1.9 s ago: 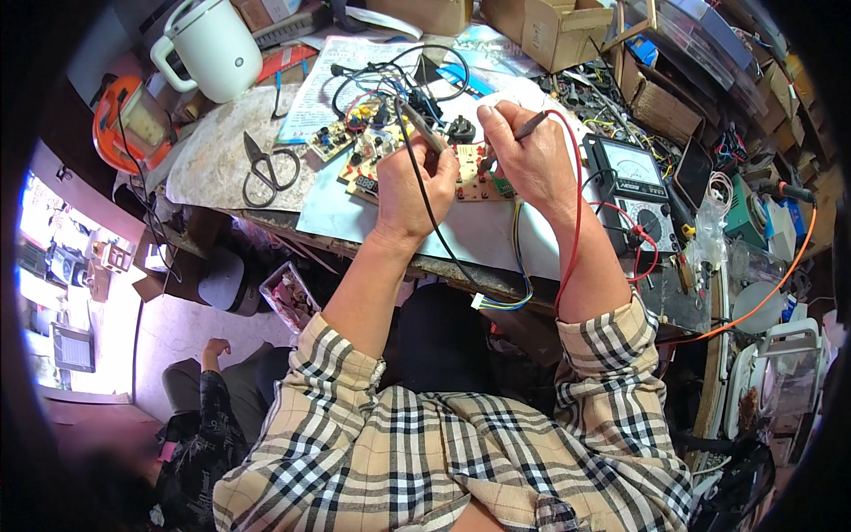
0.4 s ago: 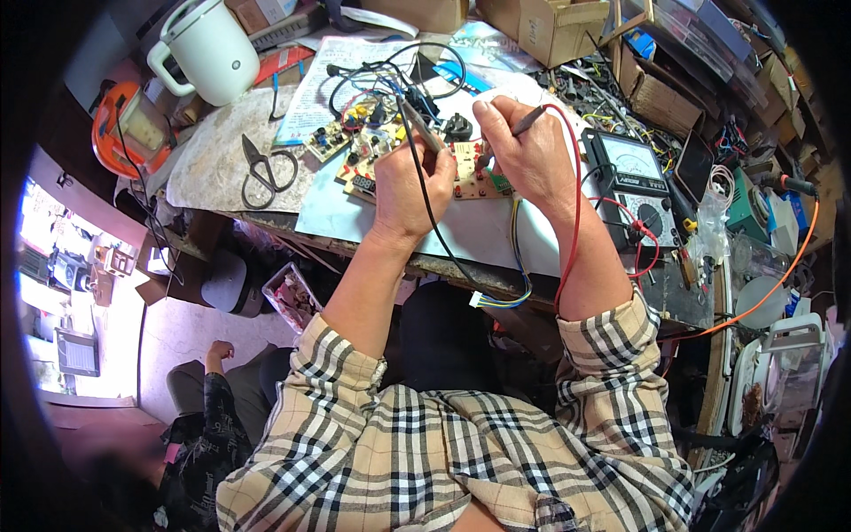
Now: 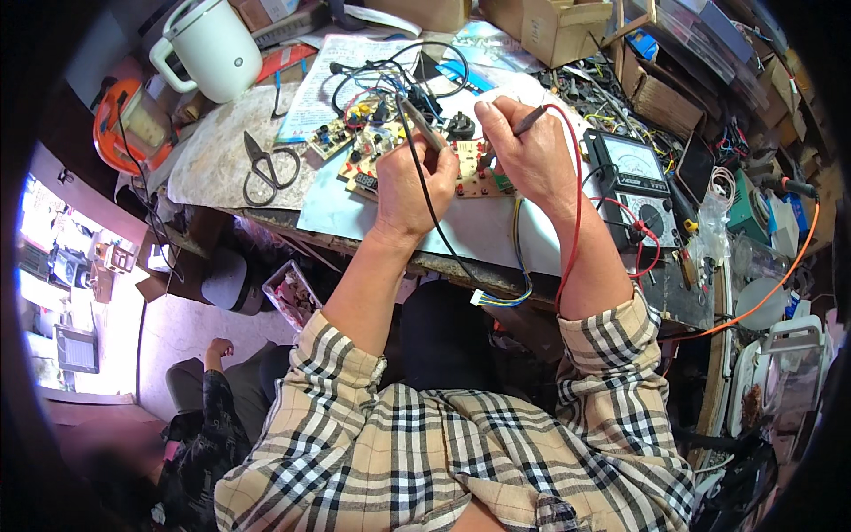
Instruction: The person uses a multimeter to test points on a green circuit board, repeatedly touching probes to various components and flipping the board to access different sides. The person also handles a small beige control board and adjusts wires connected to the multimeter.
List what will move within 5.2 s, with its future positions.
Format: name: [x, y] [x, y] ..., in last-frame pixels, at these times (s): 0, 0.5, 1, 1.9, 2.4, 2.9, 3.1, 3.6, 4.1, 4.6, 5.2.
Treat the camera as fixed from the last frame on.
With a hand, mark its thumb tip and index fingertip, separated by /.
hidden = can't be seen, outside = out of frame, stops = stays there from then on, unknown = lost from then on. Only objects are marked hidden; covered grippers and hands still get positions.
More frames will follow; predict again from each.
grey multimeter probe with black lead: [423, 126] [424, 126] [425, 127] [426, 126] [413, 124] [409, 123] [410, 123] [412, 124] [414, 129] [416, 130] [403, 136]
dark multimeter probe with red lead: [521, 128] [514, 130] [516, 130] [515, 131] [521, 129] [521, 128] [521, 127] [521, 128] [518, 131] [515, 134] [491, 137]
right hand: [479, 108]/[494, 135] [476, 111]/[485, 134] [475, 112]/[486, 135] [476, 113]/[487, 136] [476, 106]/[488, 141] [478, 103]/[487, 139] [477, 103]/[489, 139] [477, 103]/[487, 139] [480, 109]/[494, 134] [472, 114]/[485, 138] [455, 124]/[468, 141]

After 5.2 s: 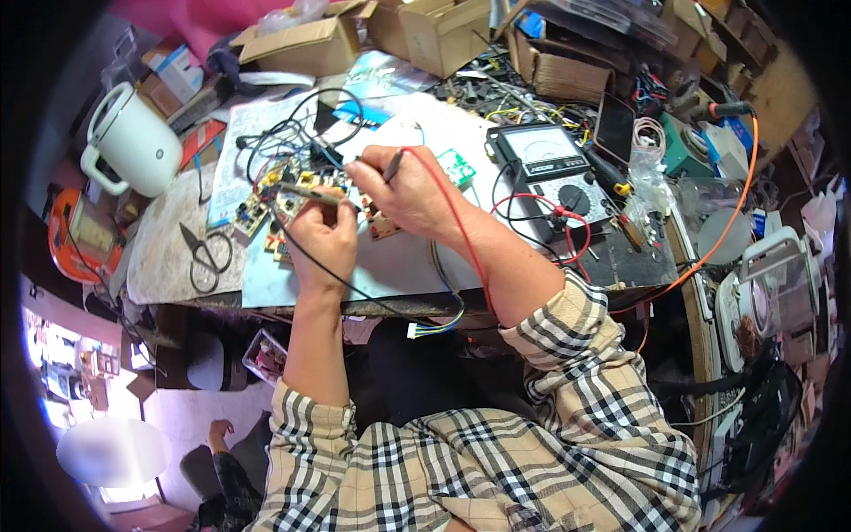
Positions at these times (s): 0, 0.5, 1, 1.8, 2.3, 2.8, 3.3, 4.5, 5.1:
grey multimeter probe with black lead: [312, 194] [313, 197] [319, 200] [348, 204] [343, 200] [334, 197] [345, 195] [352, 197] [340, 196]
dark multimeter probe with red lead: [390, 172] [387, 175] [451, 128] [448, 129] [478, 116] [444, 138] [449, 134] [457, 127] [450, 133]
small green circuit board: [456, 169] [456, 169] [421, 194] [419, 194] [430, 185] [396, 199] stops
left hand: [343, 198]/[344, 200] [347, 199]/[347, 201] [358, 195]/[357, 195] [387, 204]/[386, 196] [379, 200]/[379, 195] [368, 195]/[367, 193] [374, 194]/[373, 189] [381, 196]/[380, 189] [370, 193]/[369, 189]
right hand: [351, 170]/[370, 182] [351, 173]/[369, 184] [412, 110]/[426, 135] [413, 112]/[427, 137] [451, 107]/[465, 122] [404, 127]/[423, 148] [414, 111]/[428, 142] [416, 112]/[431, 138] [412, 120]/[429, 144]

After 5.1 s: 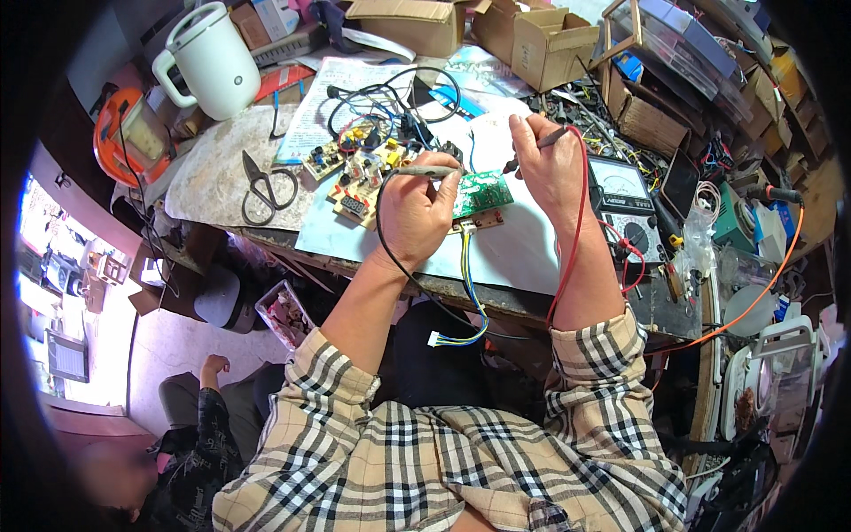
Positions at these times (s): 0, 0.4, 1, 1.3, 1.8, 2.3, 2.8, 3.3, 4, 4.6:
grey multimeter probe with black lead: [427, 170] [435, 170] [433, 171] [436, 174] [443, 178] [441, 178] [433, 173] stops
dark multimeter probe with red lead: [543, 144] [541, 144] [543, 143] [540, 144] [540, 145] [535, 147] [533, 147] [529, 149] stops
left hand: [457, 176]/[456, 172] [460, 180]/[459, 174] [460, 178]/[460, 176] [465, 187]/[463, 183] [471, 188]/[468, 182] [469, 190]/[466, 186] [464, 192]/[460, 188] [461, 191]/[458, 188] stops
right hand: [512, 121]/[520, 148] [510, 121]/[518, 149] [515, 121]/[522, 151] [514, 123]/[517, 148] [512, 123]/[515, 149] [504, 124]/[510, 153] [500, 127]/[507, 154] [495, 132]/[505, 161] [489, 133]/[503, 165] [489, 135]/[498, 163]

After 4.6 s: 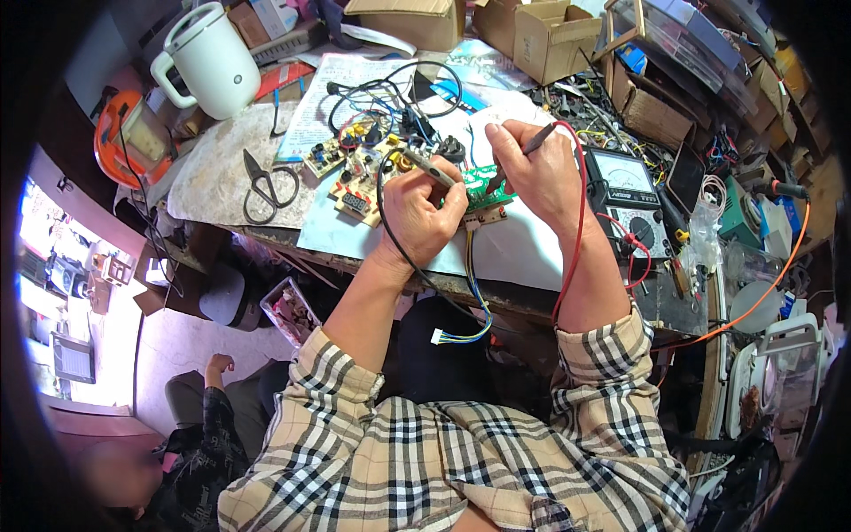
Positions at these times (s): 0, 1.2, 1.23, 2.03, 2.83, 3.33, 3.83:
grey multimeter probe with black lead: [429, 168] [435, 171] [435, 171] [438, 172] [437, 170] [433, 169] [415, 216]
dark multimeter probe with red lead: [529, 146] [529, 146] [529, 146] [534, 143] [534, 142] [530, 142] [540, 216]
left hand: [460, 188]/[457, 188] [465, 188]/[463, 187] [465, 188]/[463, 187] [467, 188]/[466, 188] [466, 187]/[465, 186] [465, 188]/[462, 186] [449, 206]/[447, 199]
right hand: [492, 129]/[502, 158] [491, 128]/[503, 158] [491, 128]/[503, 158] [500, 126]/[510, 154] [498, 125]/[508, 154] [496, 126]/[503, 151] [504, 196]/[509, 193]

